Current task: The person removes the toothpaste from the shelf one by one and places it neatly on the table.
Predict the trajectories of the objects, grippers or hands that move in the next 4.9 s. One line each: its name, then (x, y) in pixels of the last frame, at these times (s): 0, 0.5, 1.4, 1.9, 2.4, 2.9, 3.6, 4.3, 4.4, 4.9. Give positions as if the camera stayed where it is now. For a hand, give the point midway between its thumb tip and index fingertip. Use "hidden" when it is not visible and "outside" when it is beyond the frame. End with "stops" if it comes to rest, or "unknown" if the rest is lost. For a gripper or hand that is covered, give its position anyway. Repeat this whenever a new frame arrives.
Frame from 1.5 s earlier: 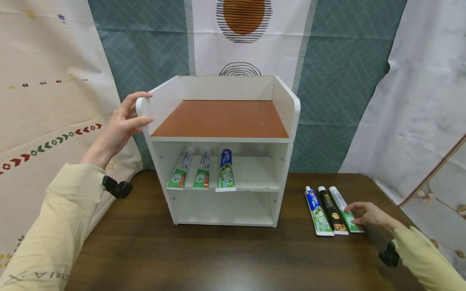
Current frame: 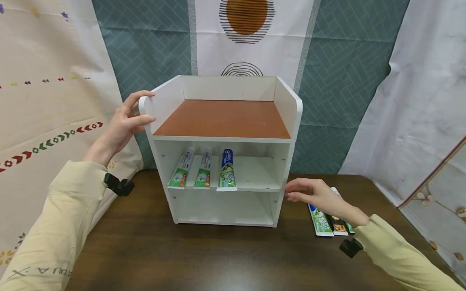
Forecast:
blue and green toothpaste tube: (227, 170) (227, 170) (227, 170) (225, 169) (228, 170) (233, 178) (252, 213) (296, 218) (304, 219) (334, 215)
right hand: (287, 194) (262, 187) (226, 177) (220, 176) (224, 175) (235, 182) (266, 214) (311, 217) (318, 217) (349, 213)

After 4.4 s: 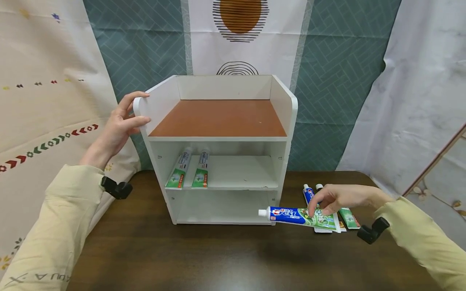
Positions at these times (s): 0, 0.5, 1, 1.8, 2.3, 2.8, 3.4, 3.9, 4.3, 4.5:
blue and green toothpaste tube: (301, 217) (331, 212) (348, 204) (356, 198) hidden hidden (358, 205) stops
right hand: (315, 215) (346, 210) (362, 206) (362, 206) unknown

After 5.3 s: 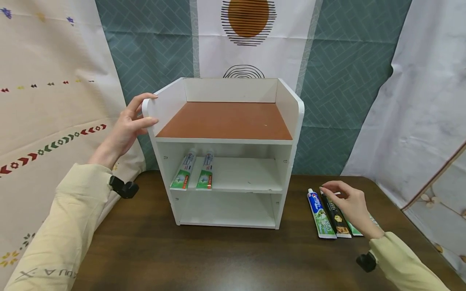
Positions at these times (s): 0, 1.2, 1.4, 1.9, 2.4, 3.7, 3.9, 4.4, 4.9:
white and green toothpaste tube: (207, 170) (207, 170) (207, 170) (207, 170) (205, 169) (219, 181) (224, 188) (252, 205) (282, 206)
right hand: (322, 190) (242, 181) (229, 176) (207, 174) (199, 176) (221, 187) (230, 195) (263, 209) (297, 210)

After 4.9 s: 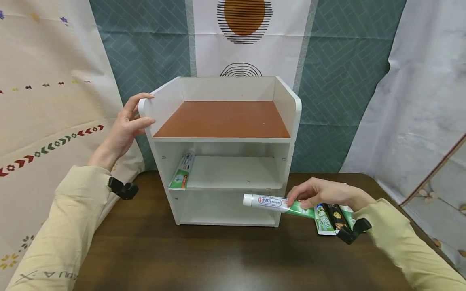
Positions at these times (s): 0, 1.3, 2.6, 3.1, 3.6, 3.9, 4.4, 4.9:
white and green toothpaste tube: (280, 205) (350, 201) (377, 204) (375, 204) stops
right hand: (295, 208) (362, 206) (380, 208) (377, 210) (376, 215) (376, 214) (375, 213) (371, 198)

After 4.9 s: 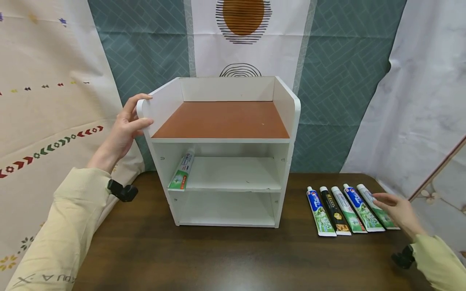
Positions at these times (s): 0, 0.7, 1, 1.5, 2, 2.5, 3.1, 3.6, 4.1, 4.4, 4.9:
white and green toothpaste tube: (183, 170) (183, 170) (183, 170) (183, 170) (183, 170) (183, 170) (181, 168) (180, 167) (182, 171) (186, 179) (199, 191)
right hand: (372, 198) (320, 196) (300, 201) (263, 196) (230, 186) (199, 178) (175, 178) (169, 180) (175, 183) (181, 189) (203, 200)

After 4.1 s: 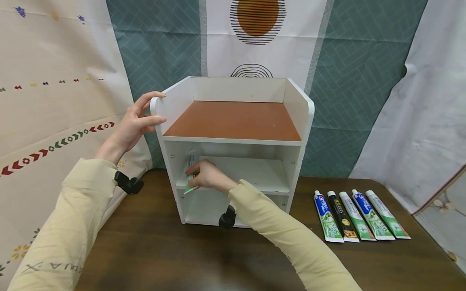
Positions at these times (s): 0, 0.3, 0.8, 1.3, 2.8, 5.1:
white and green toothpaste tube: (191, 170) (195, 178) (208, 190) (233, 202) (345, 218) hidden
right hand: (184, 181) (190, 188) (212, 200) (243, 211) (362, 223) unknown

